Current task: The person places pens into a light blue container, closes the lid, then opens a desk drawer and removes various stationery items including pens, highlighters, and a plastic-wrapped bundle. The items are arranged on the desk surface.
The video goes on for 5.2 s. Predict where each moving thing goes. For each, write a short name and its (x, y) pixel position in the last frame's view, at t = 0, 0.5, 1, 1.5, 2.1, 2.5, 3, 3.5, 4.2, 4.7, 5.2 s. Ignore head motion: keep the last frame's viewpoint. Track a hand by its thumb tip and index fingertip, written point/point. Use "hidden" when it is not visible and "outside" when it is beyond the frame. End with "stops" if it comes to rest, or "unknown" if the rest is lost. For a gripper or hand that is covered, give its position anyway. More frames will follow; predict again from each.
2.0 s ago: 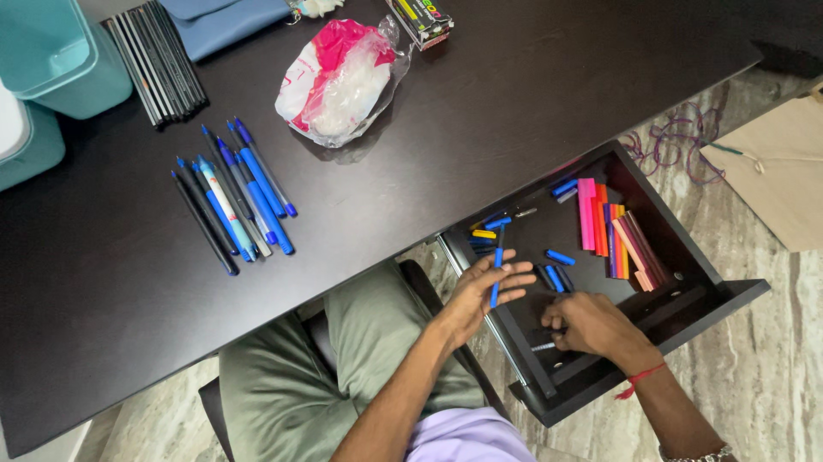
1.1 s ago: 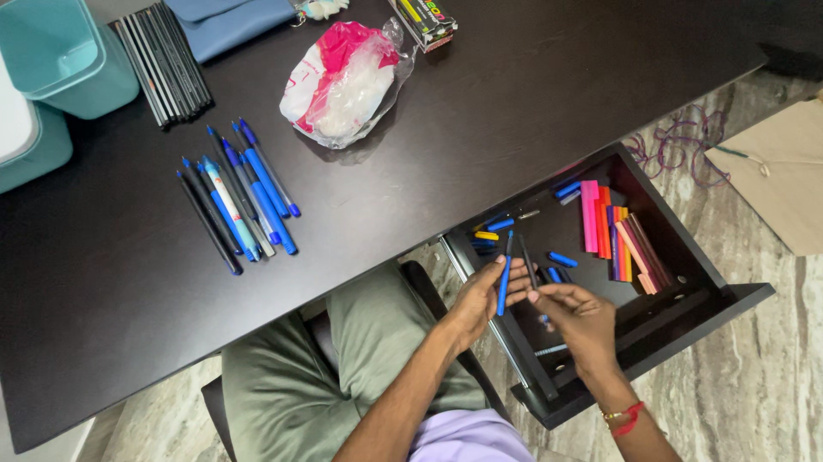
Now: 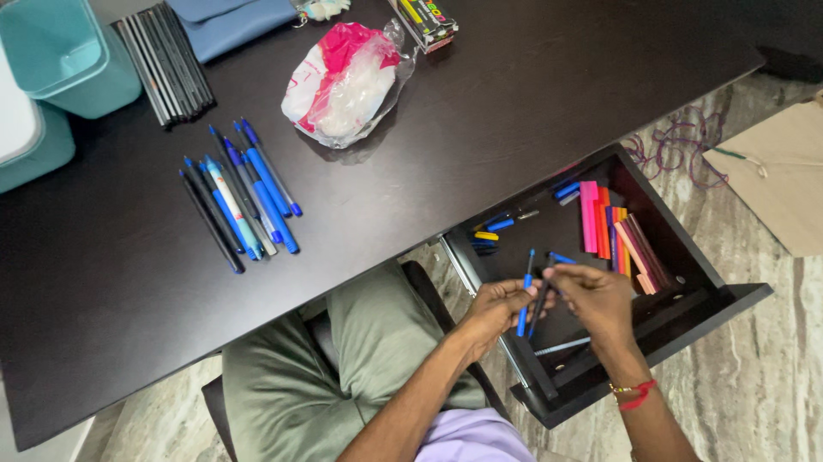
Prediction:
blue pen: (526, 298) (515, 289) (501, 274) (500, 275) (501, 275) (501, 276) (493, 279) (494, 279) (494, 279) (492, 278) (462, 265)
black pen: (540, 302) (537, 273) (510, 274) (507, 272) (507, 272) (508, 274) (499, 277) (500, 278) (500, 278) (498, 277) (468, 271)
white striped pen: (563, 346) (563, 346) (563, 346) (548, 347) (590, 252) (535, 258) (506, 278) (508, 279) (508, 280) (506, 279) (477, 273)
pink and orange markers: (595, 218) (595, 218) (595, 218) (595, 218) (595, 218) (595, 218) (595, 218) (595, 218) (573, 221) (576, 224) (582, 224)
left hand: (534, 289)/(546, 289) (507, 265)/(528, 274) (508, 267)/(518, 258) (496, 258)/(511, 252) (494, 255)/(513, 254) (500, 260)/(516, 256) (507, 272)/(514, 260) (507, 270)/(515, 260) (507, 270)/(515, 259) (506, 268)/(513, 258) (480, 269)/(481, 256)
right hand: (557, 275)/(555, 266) (543, 295)/(555, 292) (552, 288)/(555, 279) (562, 356)/(551, 340) (588, 275)/(591, 256) (540, 296)/(537, 274) (594, 264)/(595, 246) (559, 258)/(563, 236) (572, 245)/(586, 213) (562, 247)/(603, 206) (534, 228)/(534, 208)

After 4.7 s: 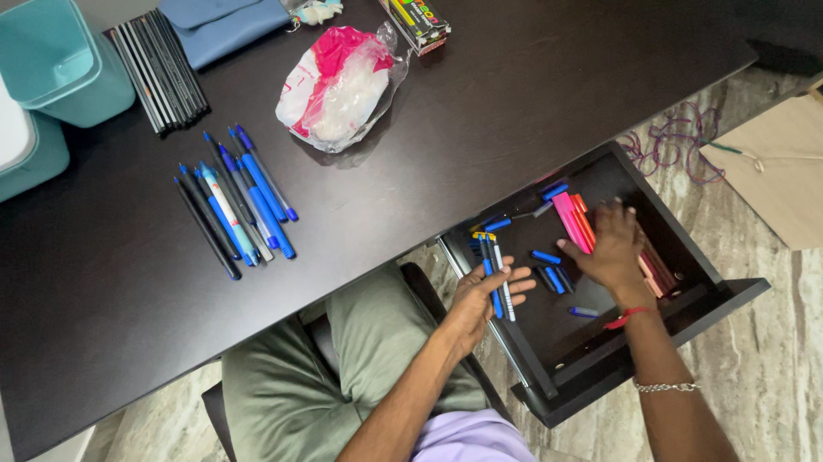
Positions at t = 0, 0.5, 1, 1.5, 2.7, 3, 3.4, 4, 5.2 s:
blue pen: (491, 278) (462, 266) (512, 285) (443, 226) (286, 169) (279, 177) (270, 187) (270, 195) (270, 195)
black pen: (498, 277) (468, 272) (520, 288) hidden (304, 170) (284, 168) (281, 176) (276, 187) (276, 187)
white striped pen: (504, 280) (476, 274) (528, 290) (457, 212) (288, 142) (275, 142) (263, 149) (281, 177) (281, 177)
translucent indigo pen cap: (584, 312) (584, 312) (584, 312) (584, 312) (584, 312) (584, 312) (584, 312) (584, 312) (560, 307)
blue pen cap: (556, 193) (549, 195) (519, 221) stops
left hand: (506, 268)/(513, 258) (480, 270)/(481, 257) (532, 286)/(539, 272) (464, 248)/(466, 239) (196, 216)/(160, 183) (266, 231)/(196, 195) (254, 227)/(198, 191) (270, 242)/(265, 228) (530, 269)/(525, 252)
right hand: (562, 246)/(602, 204) (533, 228)/(533, 208) (547, 238)/(550, 215) (539, 223)/(539, 207) (285, 198)/(276, 158) (281, 202)/(264, 162) (276, 212)/(249, 179) (370, 231)/(366, 212) (553, 300)/(558, 289)

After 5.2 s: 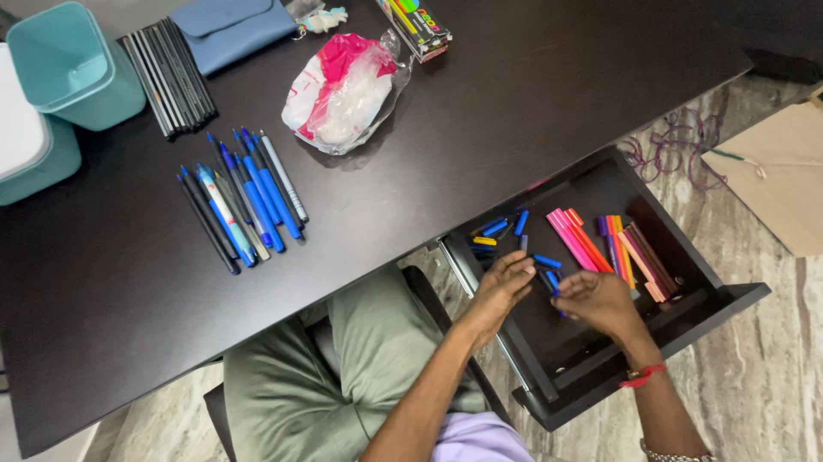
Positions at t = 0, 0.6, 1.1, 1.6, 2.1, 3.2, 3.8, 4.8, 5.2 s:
translucent indigo pen cap: (561, 308) (541, 295) (522, 281) (521, 282) (520, 284) (518, 284) stops
dark pen cap: hidden (566, 279) (548, 272) (530, 280) (511, 287) hidden hidden hidden hidden
blue pen cap: (553, 280) (553, 280) (553, 280) (542, 290) (553, 274) (503, 292) (501, 297) (501, 294) (503, 289)
black pen cap: (533, 294) (533, 294) (533, 294) (533, 294) (533, 294) (557, 271) hidden hidden hidden
blue pen cap: (548, 262) (548, 262) (548, 262) (548, 262) (548, 262) (548, 262) (544, 260) (562, 343) (555, 283)
left hand: (530, 269)/(525, 253) (523, 274)/(532, 262) (517, 263)/(532, 258) (520, 277)/(530, 263) (499, 250)/(530, 258) (501, 256)/(525, 258) (516, 273)/(525, 258) (508, 263)/(524, 256) (494, 251)/(524, 254)
right hand: (554, 301)/(559, 291) (568, 289)/(572, 266) (554, 285)/(558, 272) (549, 300)/(554, 280) (557, 282)/(558, 268) (552, 284)/(559, 271) (550, 265)/(552, 251) (560, 348)/(570, 333) (550, 295)/(557, 286)

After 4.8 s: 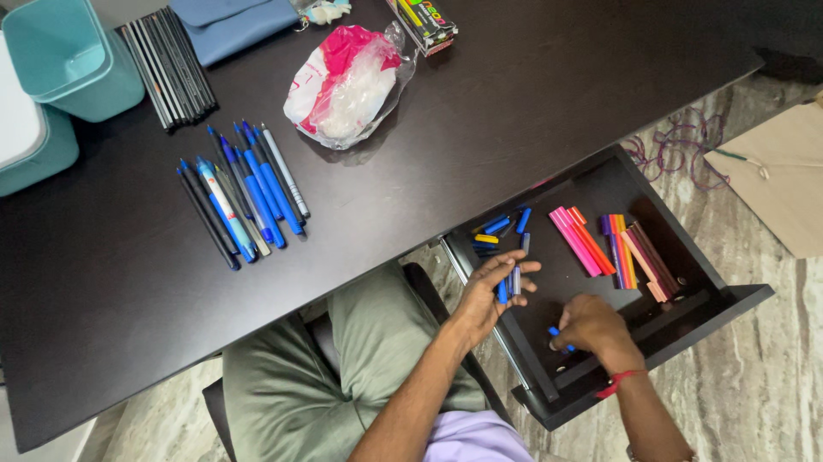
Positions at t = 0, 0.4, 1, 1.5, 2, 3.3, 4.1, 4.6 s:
blue pen cap: (561, 340) (556, 280) hidden hidden hidden hidden hidden hidden
blue pen cap: (523, 219) (523, 219) (523, 219) (523, 219) (523, 219) (545, 251) hidden hidden
left hand: (509, 260)/(525, 253) (495, 247)/(525, 251) (503, 253)/(512, 263) (493, 249)/(510, 253) (484, 248)/(513, 247) (487, 246)/(516, 245) (485, 271)/(499, 264) (488, 273)/(503, 261)
right hand: (559, 345)/(570, 331) (551, 293)/(558, 284) (545, 251)/(548, 238) (521, 249)/(543, 210) (533, 254)/(531, 241) (544, 248)/(549, 245) (528, 236)/(530, 221) (512, 240)/(517, 229)

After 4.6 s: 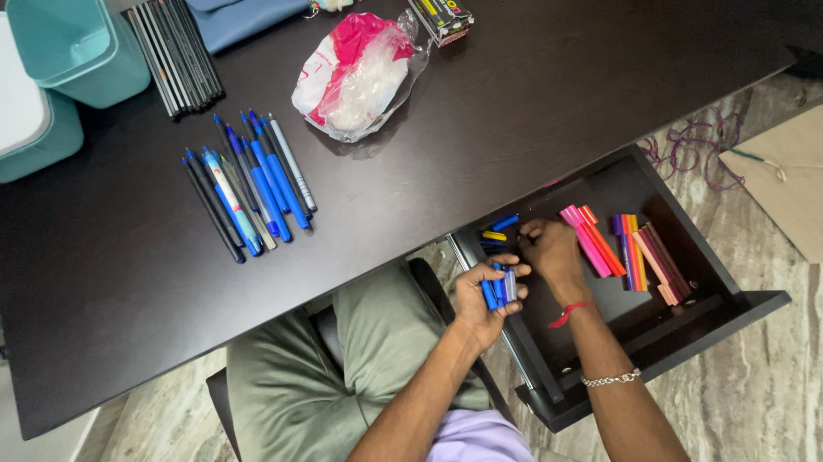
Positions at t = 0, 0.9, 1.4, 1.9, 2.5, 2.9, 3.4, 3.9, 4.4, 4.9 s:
yellow pen cap: (495, 236) (495, 236) (495, 236) (495, 236) (495, 236) (495, 236) (501, 245) (545, 252) stops
blue pen cap: (505, 222) (515, 219) (529, 219) (551, 233) (506, 279) hidden hidden hidden hidden hidden
dark blue pen cap: (494, 244) (494, 244) (494, 244) hidden hidden hidden hidden (557, 251) stops
black pen cap: (495, 250) (495, 250) (495, 250) hidden hidden hidden (497, 254) (565, 255) (569, 258) (497, 291)
left hand: (497, 273)/(512, 260) (496, 268)/(513, 258) (496, 268)/(513, 258) (490, 257)/(519, 246) (480, 244)/(518, 245) (486, 254)/(486, 241) (467, 248)/(470, 235) (495, 258)/(509, 242) (493, 255)/(522, 245) (476, 248)/(519, 253)
right hand: (521, 239)/(527, 227) (516, 222)/(536, 212) (521, 230)/(537, 212) (549, 243)/(553, 223) (513, 289)/(517, 260) (527, 254)/(534, 229) (507, 261)/(495, 241) (554, 263)/(556, 243) (557, 268)/(562, 238) (511, 296)/(503, 263)

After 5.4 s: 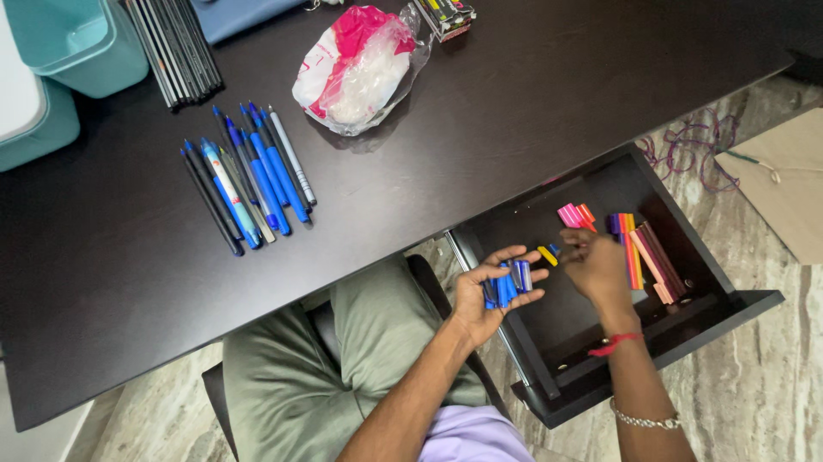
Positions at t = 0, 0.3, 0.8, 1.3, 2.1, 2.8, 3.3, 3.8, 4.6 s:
yellow pen cap: (548, 255) (548, 255) (548, 255) (548, 255) (543, 252) (501, 253) (522, 259) (389, 217) (149, 214)
left hand: (503, 267)/(522, 248) (522, 278)/(523, 249) (497, 247)/(526, 246) (507, 260)/(521, 246) (491, 244)/(521, 246) (517, 257)/(517, 240) (555, 256)/(537, 220) (387, 151)/(334, 93) (47, 184)/(82, 148)
right hand: (566, 256)/(564, 231) (555, 264)/(555, 237) (554, 258)/(562, 243) (551, 255)/(553, 245) (546, 270)/(549, 248) (594, 252)/(574, 241) (581, 242)/(546, 210) (414, 134)/(363, 99) (138, 154)/(118, 156)

